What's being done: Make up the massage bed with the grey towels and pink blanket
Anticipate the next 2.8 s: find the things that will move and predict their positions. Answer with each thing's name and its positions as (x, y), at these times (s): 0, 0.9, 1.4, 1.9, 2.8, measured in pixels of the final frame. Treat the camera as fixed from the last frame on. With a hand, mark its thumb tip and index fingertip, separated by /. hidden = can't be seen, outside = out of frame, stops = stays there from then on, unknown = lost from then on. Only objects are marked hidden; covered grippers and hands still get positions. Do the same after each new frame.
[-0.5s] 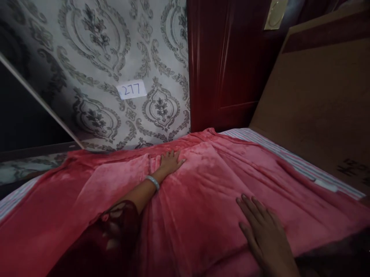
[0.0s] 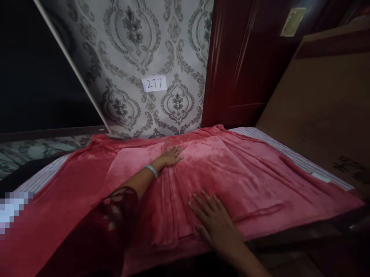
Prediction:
pink fleece blanket: (176, 189) (175, 184) (175, 182) (177, 178) (175, 179)
left hand: (184, 157)/(185, 149) (178, 147)/(175, 145) (178, 143)/(175, 144) (177, 141)/(175, 142) (180, 141)/(178, 141)
right hand: (197, 221)/(189, 201) (199, 219)/(188, 199) (189, 224)/(180, 211) (225, 142)/(223, 137) (219, 147)/(223, 140)

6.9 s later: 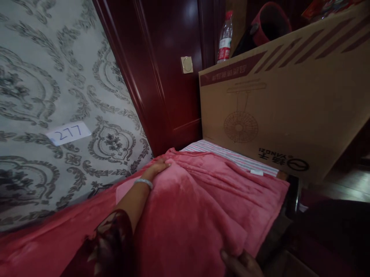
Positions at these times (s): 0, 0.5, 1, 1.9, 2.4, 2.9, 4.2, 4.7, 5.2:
pink fleece blanket: (176, 223) (161, 231) (126, 250) hidden outside outside outside outside outside

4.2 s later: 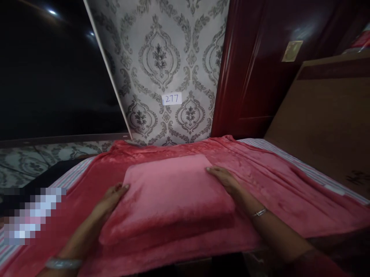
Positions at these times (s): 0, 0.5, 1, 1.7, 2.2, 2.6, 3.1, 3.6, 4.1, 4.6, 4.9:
right hand: (207, 170)/(207, 175) (206, 160)/(206, 167) (206, 162)/(206, 164) (191, 196)/(189, 179) (187, 228)/(181, 206) (166, 189)/(155, 182) (173, 169)/(171, 162) (142, 202)/(126, 201) (156, 170)/(156, 164) (189, 190)/(182, 180) (189, 176)/(184, 168)

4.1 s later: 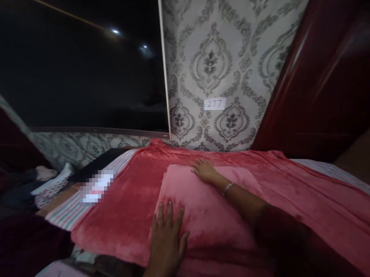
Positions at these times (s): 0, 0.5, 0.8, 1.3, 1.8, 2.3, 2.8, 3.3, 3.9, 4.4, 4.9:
left hand: (180, 228)/(183, 207) (263, 272)/(250, 232) outside/(261, 242) (206, 225)/(204, 200) (169, 207)/(163, 191) (173, 204)/(163, 185) (165, 199)/(154, 184) unknown
right hand: (192, 170)/(192, 164) (226, 201)/(218, 188) (227, 186)/(221, 175) (229, 220)/(220, 200) (270, 218)/(265, 201) (270, 218)/(265, 200) (283, 229)/(278, 205) (221, 235)/(214, 211) (239, 240)/(234, 214) (216, 169)/(215, 157) (212, 178)/(213, 170)

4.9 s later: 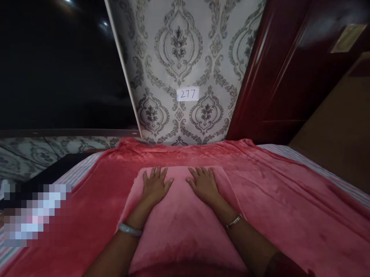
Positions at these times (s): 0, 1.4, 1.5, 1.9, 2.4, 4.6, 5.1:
pink fleece blanket: (180, 212) (180, 212) (180, 212) (180, 212) (180, 215) (185, 207) (189, 209)
left hand: (171, 179)/(166, 169) (157, 203)/(156, 185) (170, 244)/(178, 214) (171, 259)/(187, 238) (136, 259)/(154, 236) unknown
right hand: (188, 178)/(190, 169) (220, 198)/(219, 183) (215, 226)/(208, 202) (212, 255)/(203, 226) (256, 265)/(238, 229) (228, 170)/(224, 168) (239, 204)/(238, 188)

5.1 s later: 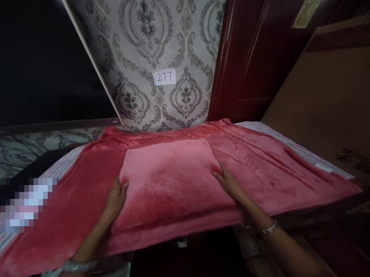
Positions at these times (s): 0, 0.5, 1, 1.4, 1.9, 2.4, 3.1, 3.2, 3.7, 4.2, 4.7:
right hand: (211, 171)/(212, 159) (216, 178)/(218, 166) (220, 180)/(221, 167) (179, 149)/(178, 137) (173, 149)/(173, 149) (187, 144)/(189, 147) (190, 140)/(190, 141) (183, 142)/(181, 139) (165, 165)/(158, 156) (158, 163)/(151, 154) (141, 167)/(135, 159)

